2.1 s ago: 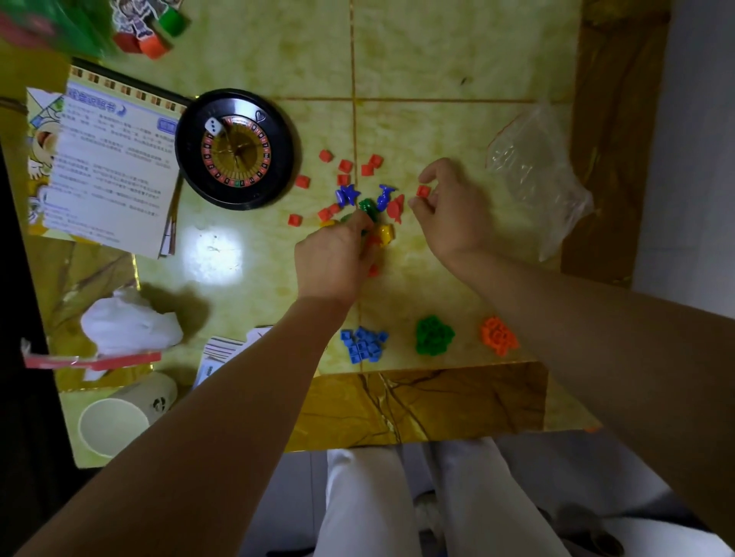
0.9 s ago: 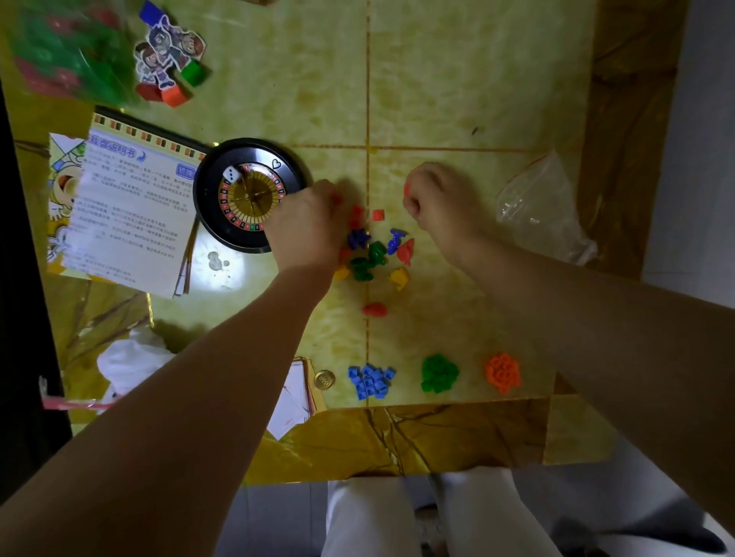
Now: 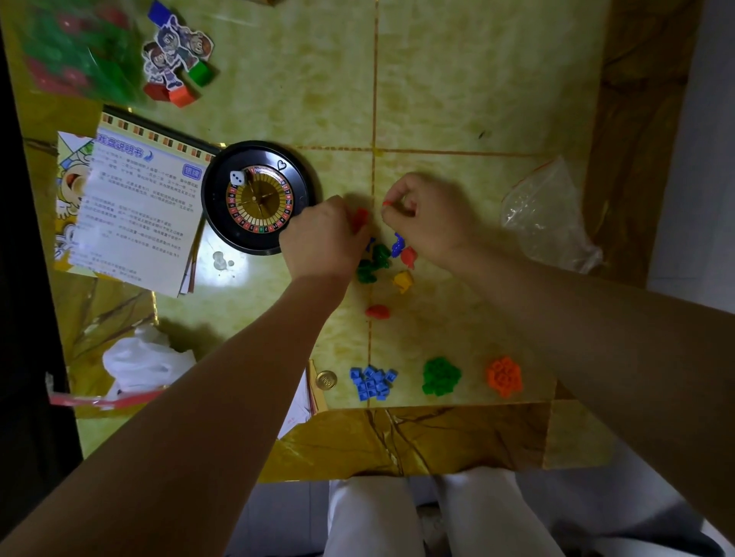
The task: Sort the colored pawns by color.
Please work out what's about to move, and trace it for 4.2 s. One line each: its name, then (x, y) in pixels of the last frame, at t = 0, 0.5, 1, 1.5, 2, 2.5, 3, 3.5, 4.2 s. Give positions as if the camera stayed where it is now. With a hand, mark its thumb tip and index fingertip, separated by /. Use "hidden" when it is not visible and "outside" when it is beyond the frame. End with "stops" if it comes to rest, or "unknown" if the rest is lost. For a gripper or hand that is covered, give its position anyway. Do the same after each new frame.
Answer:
small red cube pieces: (362, 216) (319, 237) (328, 243) (325, 244) (332, 237) (323, 245) (366, 202) (344, 248) (296, 265)
left hand: (366, 213)/(341, 215) (303, 219)/(323, 238) (299, 256)/(294, 262) (288, 243)/(279, 246) (275, 256)/(290, 272) (279, 269)/(287, 273) (348, 248)/(327, 245) (283, 251)/(294, 276) (285, 260)/(298, 275)
right hand: (384, 207)/(387, 207) (390, 194)/(373, 212) (363, 208)/(369, 207) (377, 212)/(381, 211) (356, 194)/(344, 217) (317, 204)/(323, 208) (363, 187)/(354, 210) (344, 219)/(340, 227) (336, 215)/(338, 220)

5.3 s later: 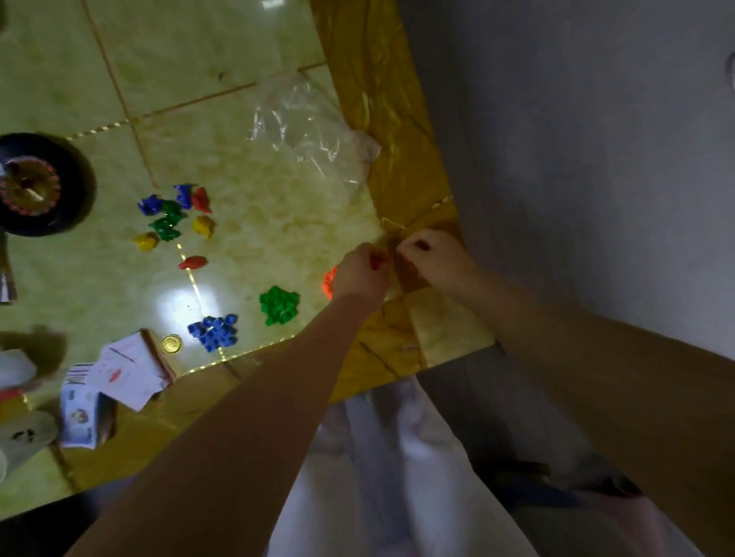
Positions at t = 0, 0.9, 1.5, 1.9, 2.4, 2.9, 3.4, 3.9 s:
small red cube pieces: (377, 261) (411, 257) (405, 261) (404, 265) (401, 258) (409, 266) (407, 267) (394, 273)
left hand: (379, 264)/(382, 258) (397, 280)/(399, 251) (379, 301)/(376, 261) (383, 291)/(370, 252) (392, 272)/(385, 240) (404, 280)/(404, 246) (394, 278)/(392, 244) (303, 265)/(307, 248)
right hand: (400, 248)/(395, 254) (429, 274)/(410, 242) (430, 288)/(443, 257) (429, 276)/(432, 238) (419, 256)/(395, 221) (431, 274)/(411, 246) (428, 266)/(418, 240) (319, 230)/(321, 195)

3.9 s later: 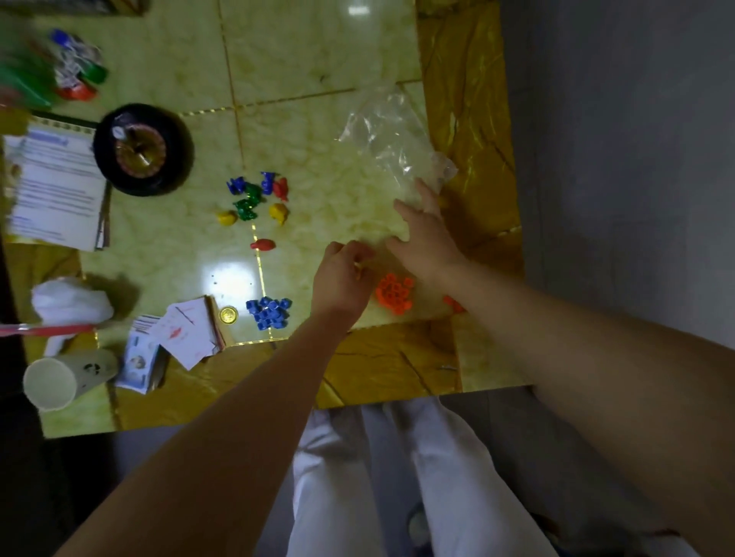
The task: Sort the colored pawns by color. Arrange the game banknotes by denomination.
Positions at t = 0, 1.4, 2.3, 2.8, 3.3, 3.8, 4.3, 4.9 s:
empty clear plastic bag: (396, 140) (31, 182) (38, 198) (60, 212) stops
black toy roulette wheel: (141, 150) (141, 150) (146, 153) (163, 213) (155, 220) stops
left hand: (365, 267)/(371, 252) (13, 234)/(21, 202) (89, 196)/(93, 181) (90, 217)/(101, 196) (154, 329)/(154, 300) (153, 360)/(137, 347) (155, 354)/(133, 344) (153, 350)/(133, 344)
right hand: (387, 237)/(394, 204) (61, 218)/(67, 233) (173, 156)/(183, 128) (190, 197)/(187, 179) (174, 273)/(176, 251) (198, 350)/(195, 293) (194, 352)/(195, 299) (189, 343)/(187, 306)

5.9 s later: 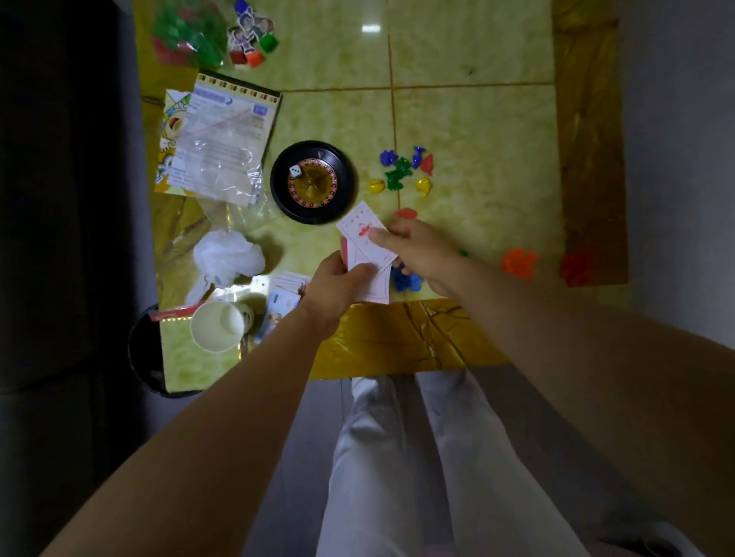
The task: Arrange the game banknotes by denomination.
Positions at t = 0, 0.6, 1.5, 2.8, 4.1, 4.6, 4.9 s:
stack of white cards: (367, 247) (420, 228) (457, 228) (477, 228) (502, 207) (522, 191) (490, 198)
stack of dark red cards: (345, 253) (378, 222) (412, 211) (442, 218) (474, 190) (455, 210) (443, 212)
left hand: (371, 266)/(375, 255) (412, 239)/(421, 226) (439, 231)/(447, 223) (462, 227)/(466, 220) (506, 203)/(503, 219) (457, 219)/(470, 207) (439, 221)/(455, 203)
right hand: (368, 233)/(380, 237) (428, 231)/(423, 222) (458, 232)/(452, 224) (478, 229)/(466, 221) (512, 214)/(495, 204) (536, 192)/(519, 188) (513, 203)/(503, 192)

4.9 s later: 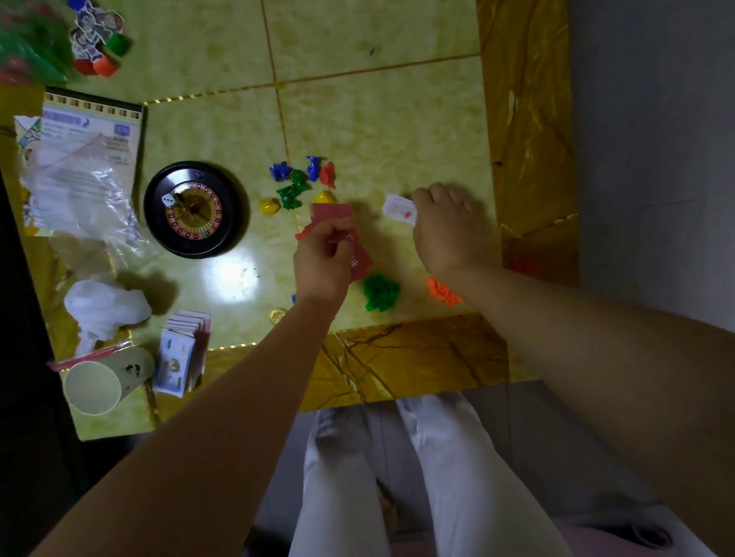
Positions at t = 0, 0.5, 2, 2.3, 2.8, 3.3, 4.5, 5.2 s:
stack of white cards: (402, 210) (401, 203) (369, 234) (359, 235) (359, 238) hidden (359, 231) (359, 231)
stack of dark red cards: (341, 235) (357, 204) (289, 228) (273, 241) (292, 254) (350, 246) (427, 246) (462, 234)
stack of yellow cards: hidden hidden hidden hidden hidden hidden (383, 234) (423, 225)
left hand: (338, 246)/(353, 224) (361, 228)/(369, 192) (300, 247)/(285, 218) (287, 256)/(276, 229) (306, 264)/(294, 240) (346, 262)/(345, 240) (392, 247)/(411, 244) (440, 250)/(445, 254)
right hand: (429, 215)/(420, 200) (433, 212)/(418, 192) (388, 235)/(386, 213) (385, 239)/(375, 211) (383, 230)/(371, 194) (357, 236)/(358, 225) (420, 236)/(423, 229) (457, 229)/(446, 219)

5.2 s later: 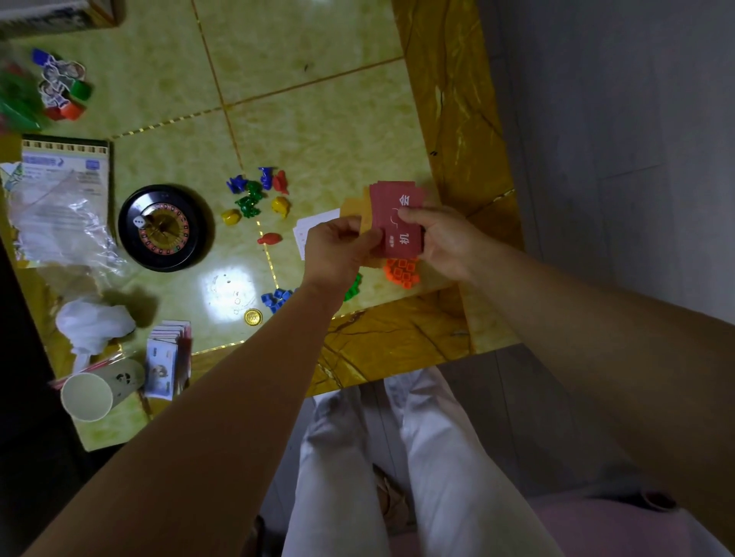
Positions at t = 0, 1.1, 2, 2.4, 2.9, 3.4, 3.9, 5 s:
stack of dark red cards: (396, 219) (404, 192) (385, 200) (379, 214) (377, 212) (378, 211) (375, 212) hidden
stack of yellow cards: (357, 215) (340, 213) (356, 203) (305, 209) (308, 218) (310, 215) (337, 214) (410, 208)
left hand: (377, 236)/(379, 239) (351, 227)/(359, 212) (363, 206)/(362, 201) (308, 208)/(308, 201) (323, 212)/(319, 212) (323, 210)/(321, 204) (352, 215)/(353, 217) (385, 216)/(391, 204)
right hand: (394, 215)/(387, 209) (416, 191)/(407, 185) (405, 205)/(390, 192) (387, 217)/(382, 203) (393, 219)/(377, 193) (385, 224)/(378, 185) (362, 192)/(358, 184) (415, 225)/(407, 164)

